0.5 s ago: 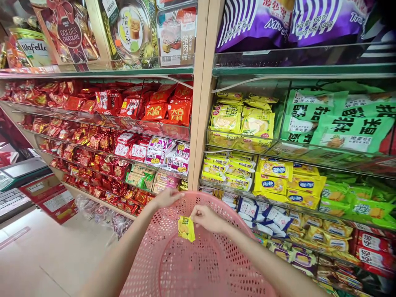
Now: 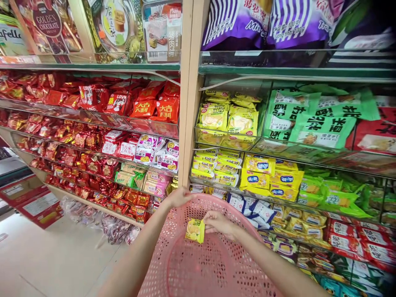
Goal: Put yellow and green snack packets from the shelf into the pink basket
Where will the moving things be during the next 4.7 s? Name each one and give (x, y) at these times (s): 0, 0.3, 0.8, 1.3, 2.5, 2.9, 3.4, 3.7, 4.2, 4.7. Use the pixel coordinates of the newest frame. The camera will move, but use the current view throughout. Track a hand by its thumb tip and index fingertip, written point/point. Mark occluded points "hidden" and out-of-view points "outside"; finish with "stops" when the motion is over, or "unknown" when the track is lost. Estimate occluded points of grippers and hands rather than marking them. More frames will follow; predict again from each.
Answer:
pink plastic basket: (203, 252) (204, 245) (206, 235) (203, 213) (211, 210) (212, 212) (213, 214) (213, 215) (212, 224) (211, 237)
yellow-green snack packet: (196, 230) (195, 230) (197, 228) (199, 218) stops
yellow-green snack packet: (243, 121) (243, 121) (243, 121) (243, 121) (243, 121) (243, 121) (239, 118) (236, 115) (242, 110) (201, 202)
right hand: (201, 221)/(204, 221) (200, 221)/(204, 222) (207, 221)/(206, 223) (213, 196)/(210, 198) (231, 109)/(228, 110) (233, 108)/(231, 116) (238, 99)/(236, 106) (240, 95)/(237, 103) (253, 91)/(249, 98) (207, 184)/(207, 190)

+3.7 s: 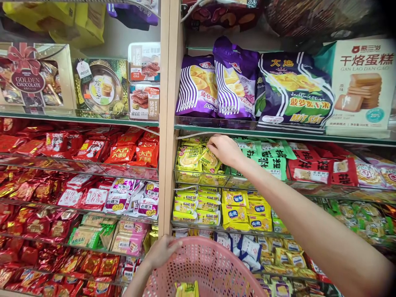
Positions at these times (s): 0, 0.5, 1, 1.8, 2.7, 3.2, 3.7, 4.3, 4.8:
pink plastic basket: (203, 271) (203, 285) outside outside outside outside outside outside (202, 278)
yellow-green snack packet: (210, 160) (213, 161) (189, 258) outside outside (186, 294) outside stops
right hand: (211, 145)/(209, 149) (219, 146)/(217, 151) (192, 234)/(192, 241) (202, 281)/(205, 287) outside (188, 294)/outside outside outside/(194, 277) outside/(186, 273)

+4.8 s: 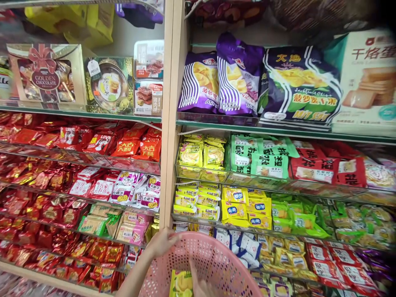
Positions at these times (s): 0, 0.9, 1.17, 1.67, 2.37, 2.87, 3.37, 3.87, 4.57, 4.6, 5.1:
pink plastic basket: (199, 269) (199, 261) (200, 263) (201, 270) (202, 293) (202, 294) (199, 272) (199, 263) stops
yellow-green snack packet: (213, 157) (211, 160) (209, 160) (196, 148) (188, 274) (184, 283) (184, 284) (186, 280) stops
right hand: outside/(184, 264) (203, 155)/(204, 161) (203, 156)/(203, 160) (208, 146)/(210, 148) (196, 265)/(199, 270) (195, 275)/(197, 281) (193, 271)/(199, 282) (201, 188)/(198, 186) (191, 154)/(197, 147) stops

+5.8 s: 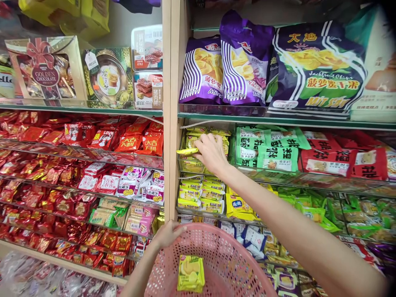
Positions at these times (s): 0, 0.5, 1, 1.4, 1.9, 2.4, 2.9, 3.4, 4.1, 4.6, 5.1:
pink plastic basket: (207, 266) (209, 276) (207, 279) (207, 277) (207, 275) (207, 276) (208, 278) (207, 270) (201, 247) (198, 240) (200, 242)
yellow-green snack packet: (189, 152) (199, 171) (195, 258) (192, 266) (192, 265) (196, 264) (189, 267) stops
right hand: (196, 153)/(196, 148) (200, 174)/(202, 172) (194, 260)/(196, 256) (187, 268)/(191, 266) (191, 267)/(192, 264) (197, 256)/(203, 247) outside unknown

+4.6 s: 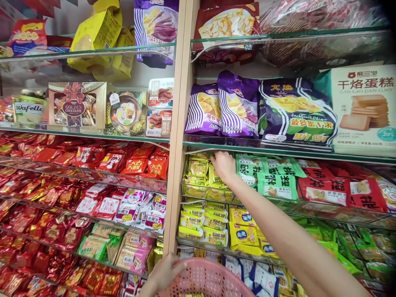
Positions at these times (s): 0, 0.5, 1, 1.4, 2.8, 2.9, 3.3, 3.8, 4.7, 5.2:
pink plastic basket: (201, 281) (203, 284) (203, 284) (202, 288) outside outside outside outside outside outside
yellow-green snack packet: hidden (212, 156) (214, 156) (218, 159) outside outside outside outside stops
right hand: (212, 156)/(215, 159) (213, 154)/(212, 157) (220, 157)/(217, 158) (229, 158)/(227, 161) (207, 296)/outside (207, 295)/outside (210, 289)/outside outside outside/(200, 293) outside

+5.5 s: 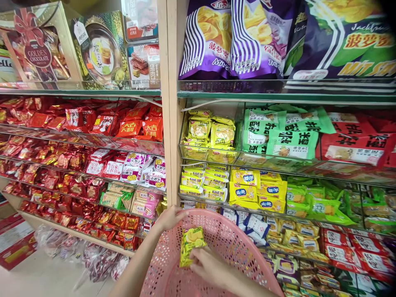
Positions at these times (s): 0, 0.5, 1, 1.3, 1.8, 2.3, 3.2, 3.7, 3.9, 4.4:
pink plastic basket: (209, 259) (209, 258) (204, 234) (204, 234) (204, 230) (204, 229) (204, 232) (203, 234) (204, 235) (205, 249)
yellow-green snack packet: hidden hidden hidden hidden hidden (216, 114) (217, 114) (220, 112) (221, 112) (229, 154)
right hand: (194, 269)/(190, 267) (184, 290)/(178, 268) (189, 244)/(187, 247) (222, 131)/(219, 132) (215, 117)/(213, 119) (218, 115)/(215, 118) (223, 113)/(224, 115) (231, 110)/(229, 116) (233, 112)/(230, 119) (238, 172)/(239, 168)

